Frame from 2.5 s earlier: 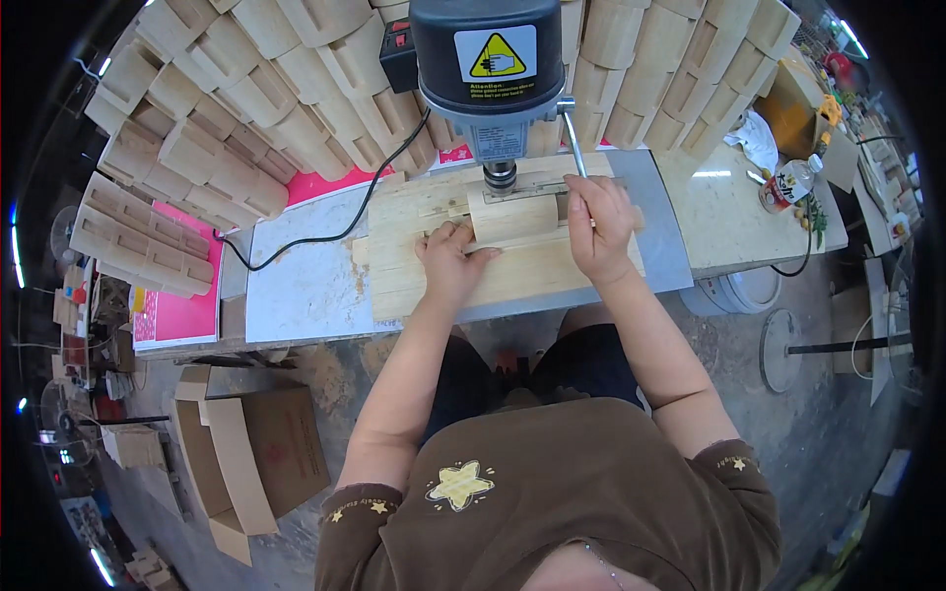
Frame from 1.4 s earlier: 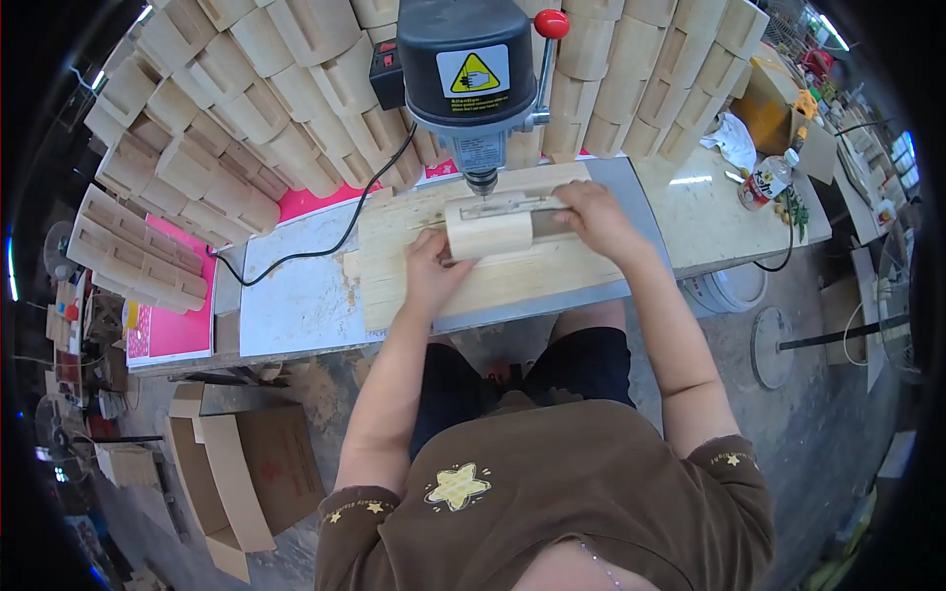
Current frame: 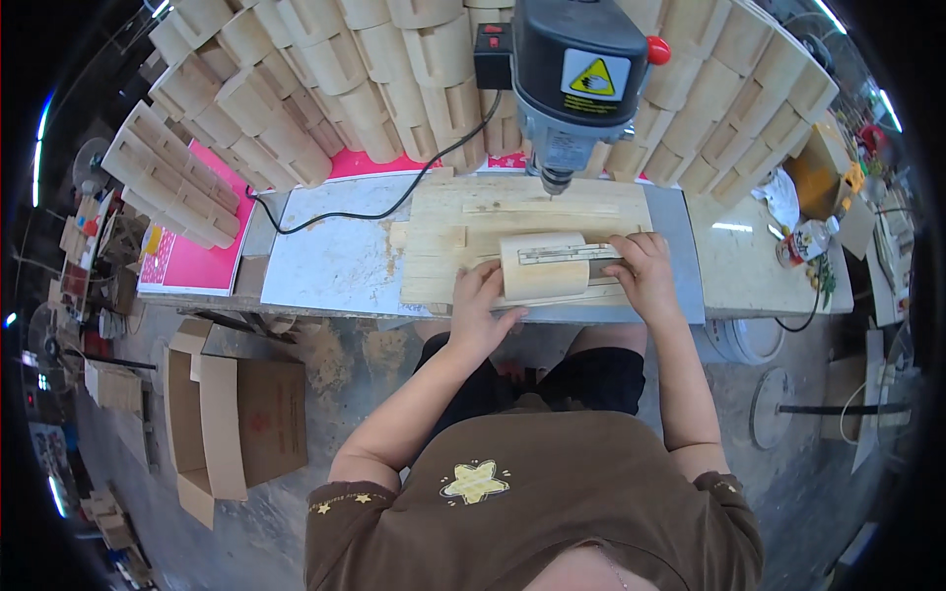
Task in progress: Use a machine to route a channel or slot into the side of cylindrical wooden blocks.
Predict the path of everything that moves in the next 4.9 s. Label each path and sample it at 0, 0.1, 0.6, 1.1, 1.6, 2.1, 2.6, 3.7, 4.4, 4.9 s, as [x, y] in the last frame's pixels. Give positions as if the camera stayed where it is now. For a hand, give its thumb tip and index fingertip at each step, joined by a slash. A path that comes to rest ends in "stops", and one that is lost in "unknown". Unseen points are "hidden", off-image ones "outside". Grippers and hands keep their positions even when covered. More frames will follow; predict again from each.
slotted cylindrical wooden block: [544, 269] [546, 247] [529, 223] [529, 224] [528, 225] [540, 225] [552, 224] [554, 224] [393, 296] [338, 311]
wooden drilling jig with guide bar: [588, 270] [588, 250] [576, 228] [574, 228] [573, 229] [585, 228] [595, 228] [600, 228] [566, 286] [579, 283]
drill press feed lever with red knob: [650, 65] [650, 65] [650, 65] [658, 120] [629, 168] [651, 107] [651, 136] [652, 70] stops
left hand: [523, 312]/[507, 266] [522, 296]/[505, 251] [503, 261]/[493, 232] [501, 264]/[495, 226] [497, 260]/[493, 236] [513, 262]/[505, 234] [527, 262]/[519, 231] [530, 258]/[520, 227] [379, 323]/[367, 290] [305, 327]/[324, 306]
right hand: [612, 269]/[614, 240] [610, 253]/[612, 223] [633, 184]/[647, 151] [662, 85]/[672, 108] [618, 209]/[623, 179] [653, 64]/[661, 86] [658, 127]/[659, 138] [641, 35]/[643, 51] [622, 286]/[617, 264] [695, 242]/[698, 236]

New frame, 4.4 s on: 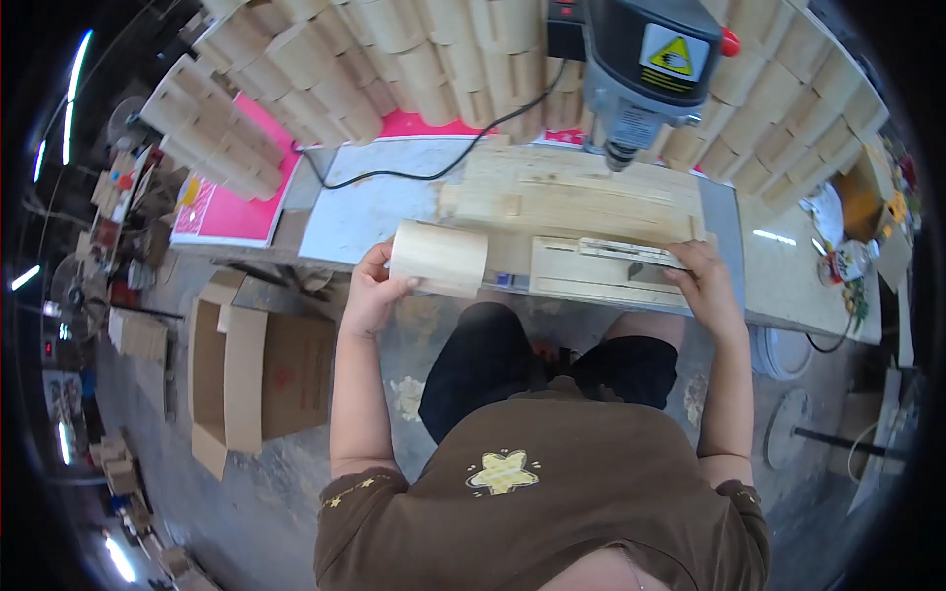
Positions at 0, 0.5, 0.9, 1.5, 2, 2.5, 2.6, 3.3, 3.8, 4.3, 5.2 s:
slotted cylindrical wooden block: [439, 259] [379, 270] [333, 264] [366, 274] [461, 294] [491, 331] [489, 330] [481, 311] [470, 302] [423, 298] [289, 298]
shiny metal strip with holes: [779, 262] [779, 262] [829, 245] [798, 266] [667, 336] [497, 371] [497, 365] [499, 321] [511, 326] [593, 324] [791, 255]
left hand: [422, 284]/[413, 250] [344, 283]/[365, 264] [300, 286]/[314, 251] [325, 292]/[347, 273] [419, 304]/[416, 281] [455, 347]/[441, 303] [458, 347]/[442, 302] [450, 323]/[440, 295] [484, 339]/[410, 294] [419, 327]/[372, 304] [278, 315]/[277, 310]
right hand: [669, 275]/[666, 252] [741, 243]/[745, 237] [798, 242]/[806, 230] [807, 228]/[804, 221] [708, 319]/[719, 314] [555, 343]/[554, 335] [554, 343]/[546, 336] [560, 316]/[557, 300] [535, 317]/[527, 273] [569, 306]/[580, 291] [787, 250]/[793, 245]

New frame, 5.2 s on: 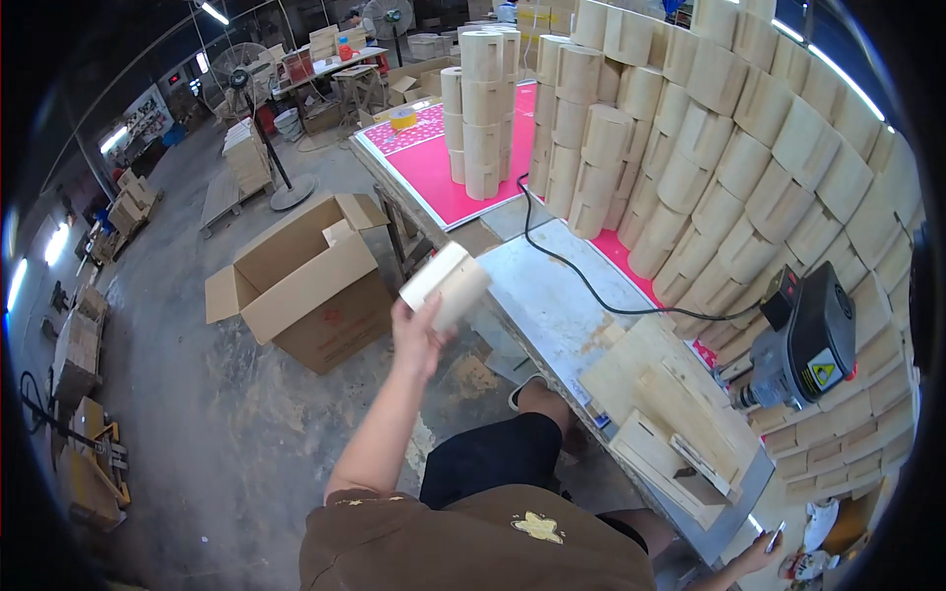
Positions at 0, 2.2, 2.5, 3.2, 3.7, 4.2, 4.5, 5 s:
slotted cylindrical wooden block: [590, 24] [590, 24] [594, 22] [643, 32] [621, 403] [630, 415] [661, 441] [663, 436]
wooden drilling jig with guide bar: [680, 465] [677, 450] [676, 454] [676, 451] [675, 458] [688, 468] [692, 467] [703, 459]
left hand: [429, 291]/[422, 284] outside [631, 36]/[590, 10] [653, 68]/[610, 5] [597, 413]/[647, 373] [609, 421]/[656, 393] [630, 447]/[683, 411] [630, 445]/[652, 409]
right hand: [774, 532]/[780, 531] [686, 518]/[699, 508] [680, 517]/[693, 507] [675, 512]/[693, 506] [689, 497]/[705, 485] [700, 490]/[716, 477] [693, 486]/[708, 474] [703, 483]/[721, 475]

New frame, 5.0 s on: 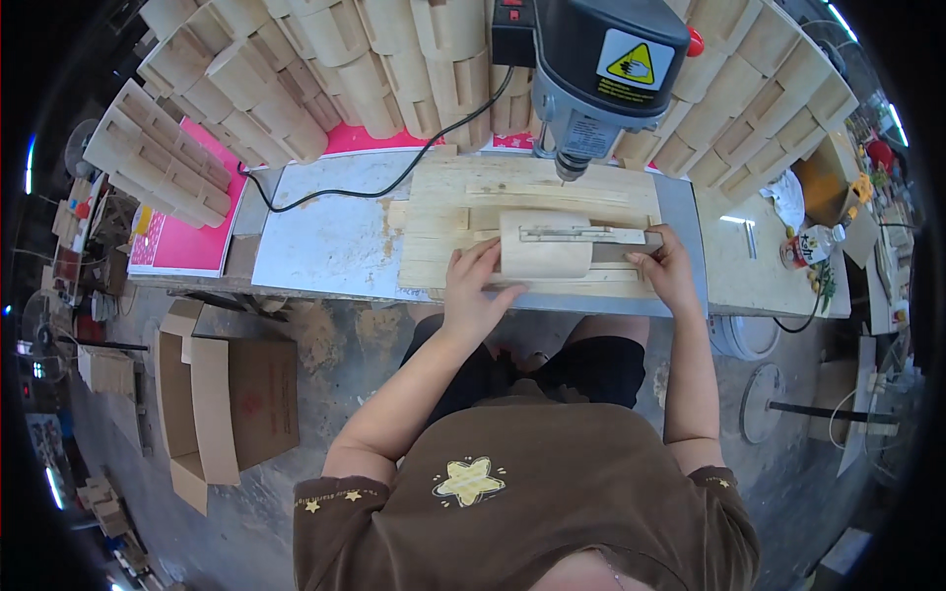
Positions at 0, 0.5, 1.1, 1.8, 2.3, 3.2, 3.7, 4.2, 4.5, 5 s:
slotted cylindrical wooden block: [545, 247] [537, 206] [534, 210] [543, 205] [572, 209] [574, 210] [576, 204] [563, 210] [428, 234] [489, 268]
wooden drilling jig with guide bar: [594, 251] [584, 215] [582, 214] [590, 213] [617, 219] [613, 218] [622, 215] [607, 221] [574, 248] [569, 274]
drill press feed lever with red knob: [689, 52] [689, 52] [687, 96] [654, 173] [684, 51] [650, 173] [694, 46] [689, 53] stops
left hand: [516, 288]/[501, 243] [503, 248]/[495, 206] [501, 247]/[496, 210] [506, 241]/[500, 208] [535, 243]/[530, 208] [538, 245]/[528, 208] [545, 241]/[533, 201] [528, 238]/[519, 211] [415, 258]/[406, 247] [463, 247]/[460, 265]
right hand: [629, 255]/[641, 235] [617, 221]/[629, 201] [688, 52]/[690, 60] [636, 206]/[634, 193] [680, 20]/[676, 31] [637, 207]/[632, 197] [681, 27]/[680, 37] [629, 221]/[630, 198] [626, 249]/[630, 230] [619, 267]/[621, 247]

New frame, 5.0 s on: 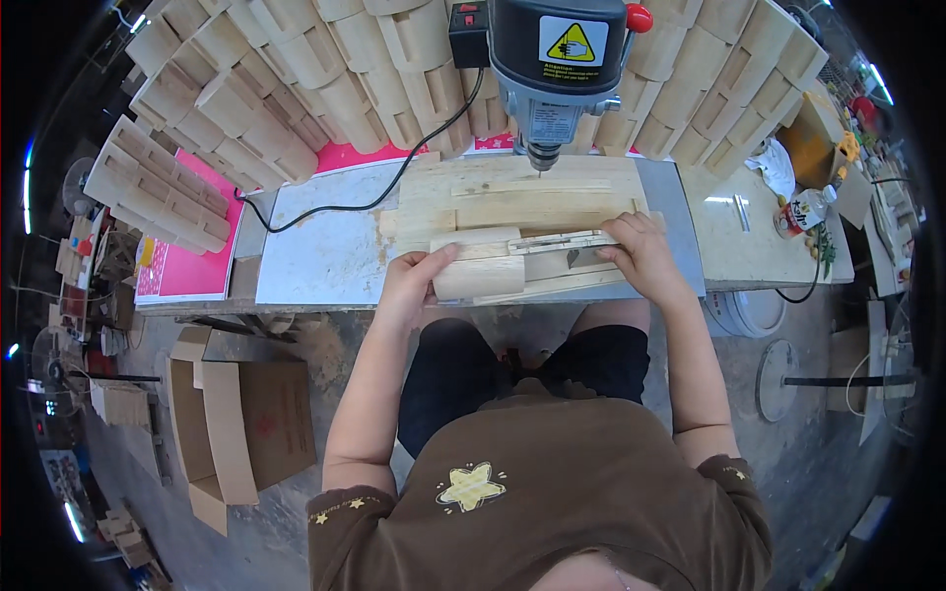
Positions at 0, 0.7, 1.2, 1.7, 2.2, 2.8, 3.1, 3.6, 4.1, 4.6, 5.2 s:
slotted cylindrical wooden block: [479, 264] [539, 237] [519, 204] [519, 204] [517, 205] [515, 206] [547, 205] [546, 203] [545, 207] [546, 204] [413, 262]
wooden drilling jig with guide bar: [557, 263] [585, 237] [564, 205] [566, 204] [564, 205] [562, 206] [592, 205] [592, 204] [591, 206] [591, 204] [554, 254]
drill press feed lever with red knob: [631, 37] [631, 37] [631, 37] [637, 24] [625, 124] [627, 120] [635, 18] [626, 128] [625, 137] [638, 29] [638, 29]
left hand: [450, 245]/[451, 265] [525, 268]/[499, 239] [497, 246]/[479, 206] [491, 243]/[484, 215] [490, 246]/[482, 212] [491, 244]/[483, 219] [518, 241]/[508, 209] [516, 242]/[507, 211] [517, 244]/[507, 212] [530, 234]/[514, 210] [399, 277]/[389, 271]
right hand: [606, 250]/[606, 231] [608, 233]/[610, 196] [589, 204]/[592, 159] [638, 5]/[634, 0] [642, 152]/[637, 148] [638, 132]/[641, 141] outside/[632, 18] [633, 164]/[629, 165] [628, 163]/[629, 157] [627, 75]/[628, 54] [609, 248]/[608, 227]

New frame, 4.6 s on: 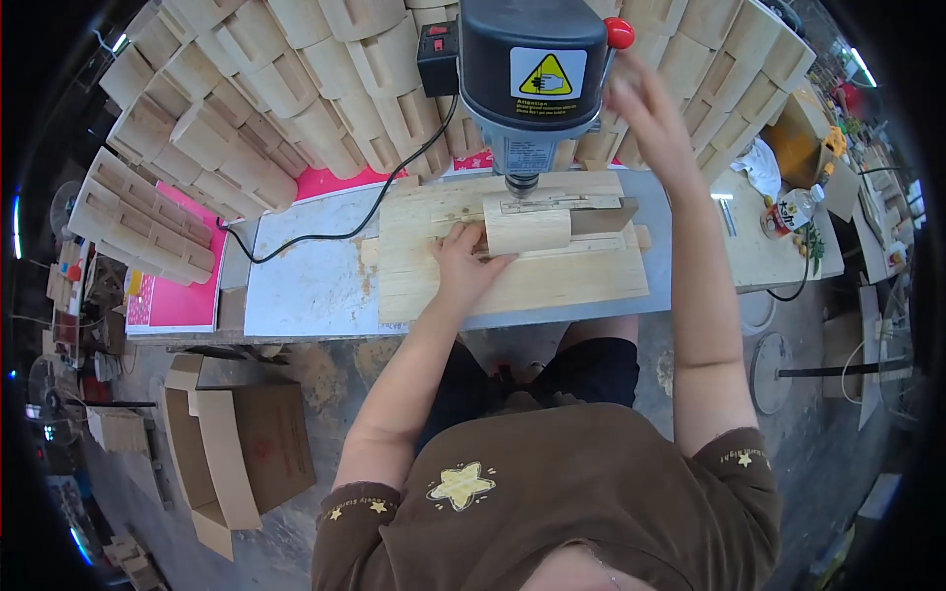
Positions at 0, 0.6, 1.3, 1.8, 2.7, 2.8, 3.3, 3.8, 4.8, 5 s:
slotted cylindrical wooden block: [528, 225] [397, 294] [439, 317] [442, 313] [529, 264] [528, 247] [502, 227] [500, 227] [501, 228] [534, 225]
wooden drilling jig with guide bar: [573, 223] [538, 278] [530, 301] [533, 296] [575, 265] [572, 250] [548, 226] [547, 225] [551, 225] [579, 223]
drill press feed lever with red knob: [615, 47] [615, 47] [615, 47] [615, 47] [615, 47] [615, 47] [615, 47] [618, 88] [617, 130] [615, 33]
left hand: [513, 256]/[496, 232] [383, 310]/[373, 303] [414, 307]/[410, 322] [417, 299]/[412, 312] [505, 311]/[477, 272] [510, 303]/[481, 255] [478, 268]/[464, 236] [475, 266]/[465, 239] [478, 265]/[470, 239] [502, 264]/[492, 229]
right hand: [608, 94]/[608, 69] [593, 269]/[592, 248] [583, 285]/[580, 264] [588, 284]/[584, 263] [596, 265]/[602, 238] [593, 251]/[598, 223] [575, 205]/[587, 167] [618, 38]/[621, 44] [627, 113]/[632, 122] [598, 10]/[613, 24]

